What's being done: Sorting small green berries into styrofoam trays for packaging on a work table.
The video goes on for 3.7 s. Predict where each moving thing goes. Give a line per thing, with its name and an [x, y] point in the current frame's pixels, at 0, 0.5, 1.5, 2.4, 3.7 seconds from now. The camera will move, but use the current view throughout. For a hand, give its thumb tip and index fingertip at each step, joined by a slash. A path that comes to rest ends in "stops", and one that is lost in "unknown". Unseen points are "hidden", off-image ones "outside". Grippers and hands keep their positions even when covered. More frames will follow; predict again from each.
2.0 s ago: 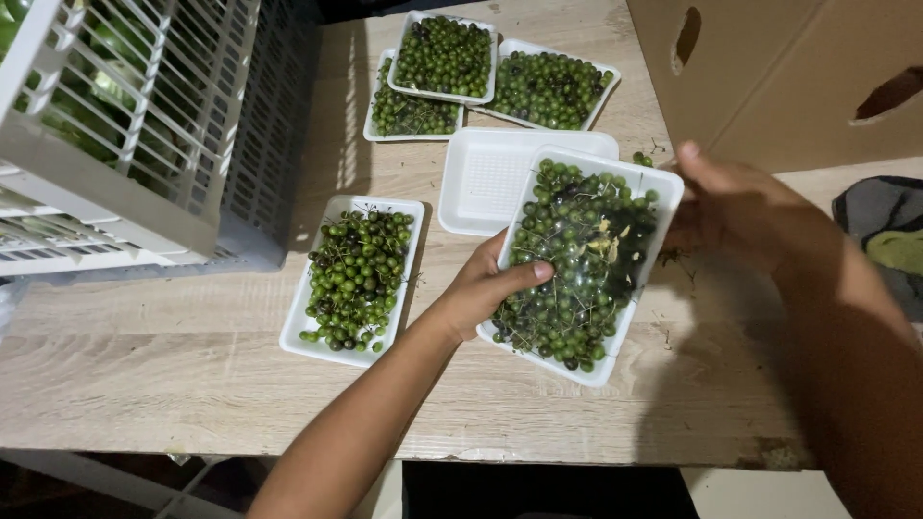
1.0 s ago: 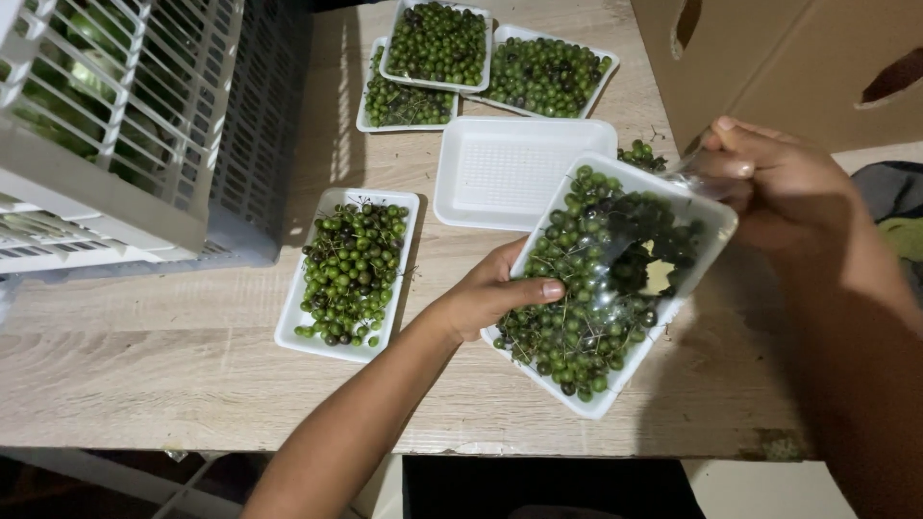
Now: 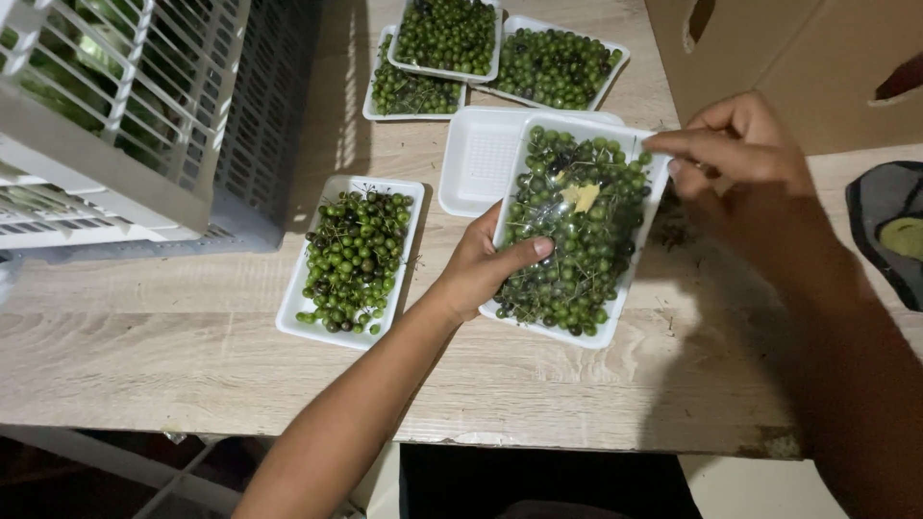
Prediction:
styrofoam tray full of green berries: [574, 231] [576, 233] [567, 225] [573, 232] [593, 268]
clear plastic wrap: [577, 226] [579, 229] [570, 225] [576, 231] [596, 260]
left hand: [548, 245]/[545, 200] [557, 241]/[553, 214] [545, 225]/[544, 205] [554, 235]/[550, 211] [580, 278]/[565, 233]
right hand: [683, 174]/[654, 152] [660, 192]/[661, 182] [658, 166]/[655, 146] [669, 144]/[672, 149] [673, 143]/[674, 151]

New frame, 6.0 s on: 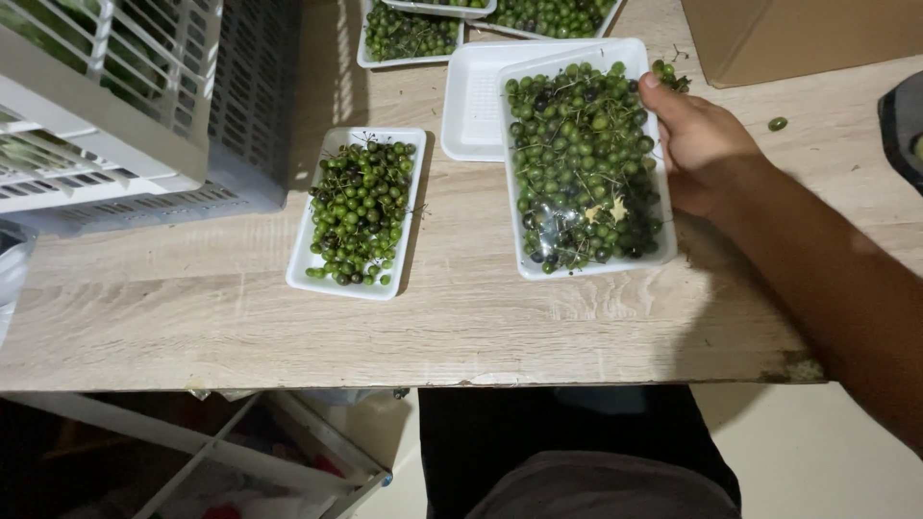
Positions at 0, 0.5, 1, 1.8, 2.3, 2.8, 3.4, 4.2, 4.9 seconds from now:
styrofoam tray full of green berries: [586, 164] [568, 189] [599, 187] [680, 106] [619, 236] [619, 271] [621, 249] [639, 183] [616, 178]
clear plastic wrap: [584, 170] [565, 194] [599, 192] [677, 115] [617, 236] [609, 265] [607, 244] [628, 198] [612, 192]
empty white styrofoam tray: [490, 101] [490, 101] [490, 101] [527, 128] [481, 130] stops
right hand: [641, 79]/[626, 107] [626, 105]/[600, 127] [630, 90]/[638, 125] [768, 11]/[711, 49] [623, 127]/[622, 140] [598, 164]/[588, 185] [613, 140]/[616, 156] [664, 82]/[660, 114] [665, 85]/[651, 115]

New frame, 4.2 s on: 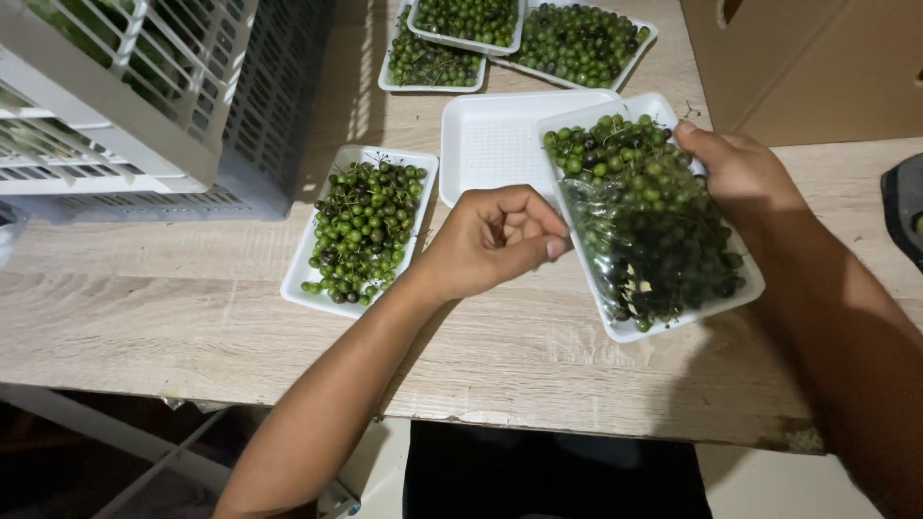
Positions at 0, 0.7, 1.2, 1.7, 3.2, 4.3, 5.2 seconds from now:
styrofoam tray full of green berries: [649, 216] [626, 209] [580, 269] [553, 283] [533, 243] [573, 219] [667, 161]
clear plastic wrap: [639, 228] [622, 222] [576, 281] [547, 300] [547, 287] [568, 251] [658, 181]
left hand: [562, 247]/[564, 239] [513, 171]/[513, 162] [507, 166]/[527, 186] [509, 171]/[506, 173] [473, 155]/[477, 169] [508, 126]/[529, 141] [514, 9]/[500, 42]
right hand: [681, 122]/[673, 153] [682, 125]/[664, 152] [638, 169]/[619, 138] [640, 201]/[622, 191] [672, 335]/[681, 350] [652, 133]/[637, 142] [758, 76]/[700, 102]

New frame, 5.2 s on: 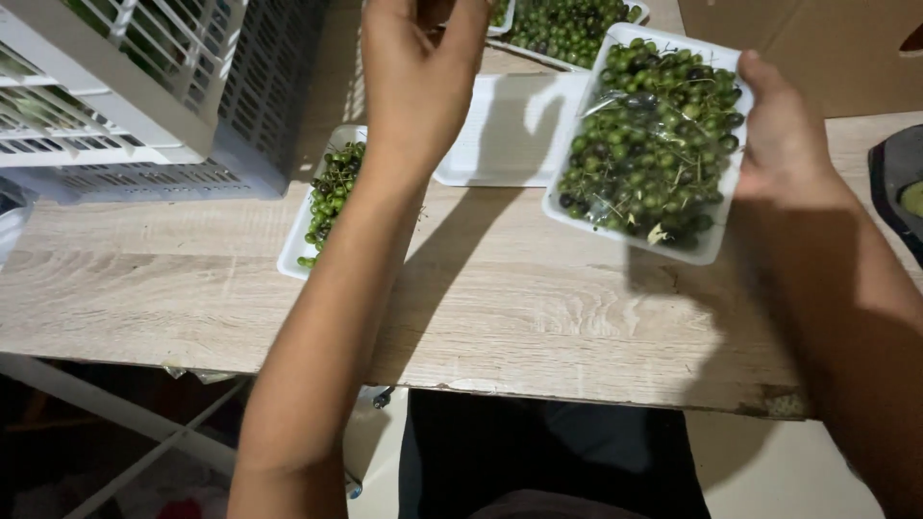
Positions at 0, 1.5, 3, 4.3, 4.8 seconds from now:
styrofoam tray full of green berries: [653, 141] [621, 137] [626, 187] [634, 149] [628, 147]
clear plastic wrap: [645, 161] [593, 177] [617, 212] [619, 195] [607, 192]
left hand: outside/[475, 16] [743, 258]/[724, 231] [570, 150]/[566, 154] [597, 173]/[595, 165] [568, 163]/[574, 163]
right hand: [740, 53]/[685, 81] [696, 88]/[704, 102] [669, 96]/[674, 103] [715, 117]/[692, 98] [719, 100]/[702, 93]

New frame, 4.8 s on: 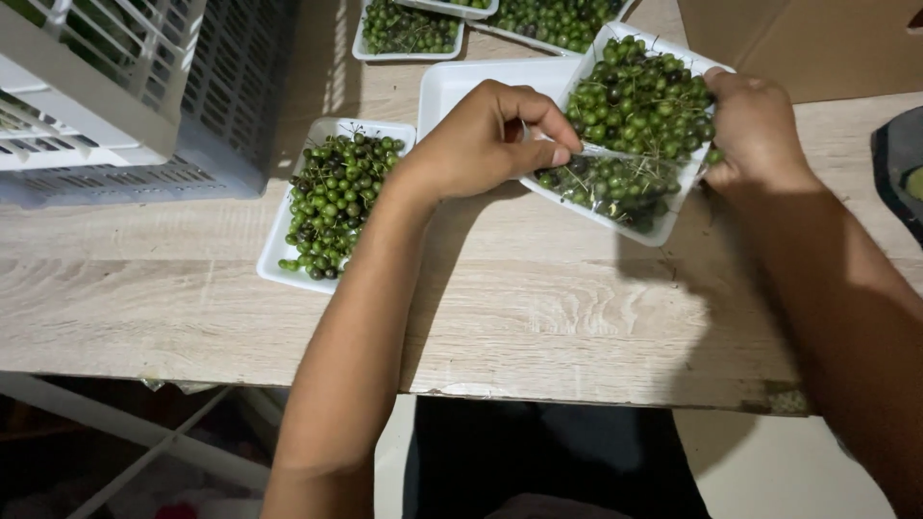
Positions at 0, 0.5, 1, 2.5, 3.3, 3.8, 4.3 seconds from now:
styrofoam tray full of green berries: [629, 133] [633, 129] [633, 124] [618, 120] [642, 128] [643, 139] [605, 245]
clear plastic wrap: [609, 182] [608, 172] [609, 173] [563, 186] [550, 246] [432, 250] [365, 96]
left hand: [570, 152]/[576, 152] [534, 119]/[553, 125] [535, 132]/[536, 140] [720, 187]/[714, 197] [547, 308]/[529, 283] [385, 239]/[386, 225] [349, 56]/outside
right hand: [725, 81]/[706, 74] [724, 73]/[703, 87] [718, 74]/[697, 91] [717, 76]/[708, 81] [723, 61]/[719, 68] [729, 58]/[723, 73] [714, 218]/[704, 201]

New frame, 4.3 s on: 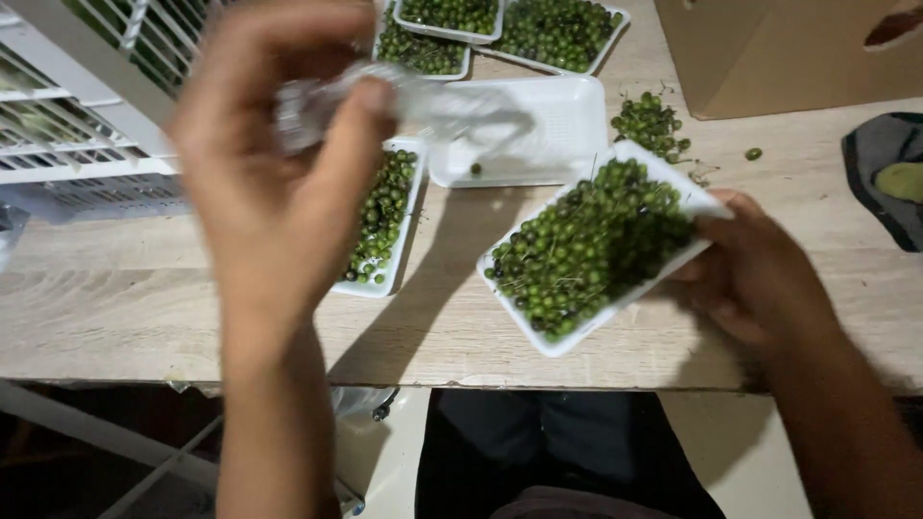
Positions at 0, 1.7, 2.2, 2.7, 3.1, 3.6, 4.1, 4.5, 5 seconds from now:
styrofoam tray full of green berries: [598, 247] [579, 290] stops
single green berry: hidden hidden outside [614, 223] [538, 223] [527, 215] [494, 244] [499, 247] hidden
right hand: [696, 218]/[686, 204] outside outside [670, 131]/[630, 147] [561, 182]/[528, 187] [536, 203]/[511, 199] [523, 255]/[500, 232] [519, 255]/[509, 241] [610, 139]/[619, 127]

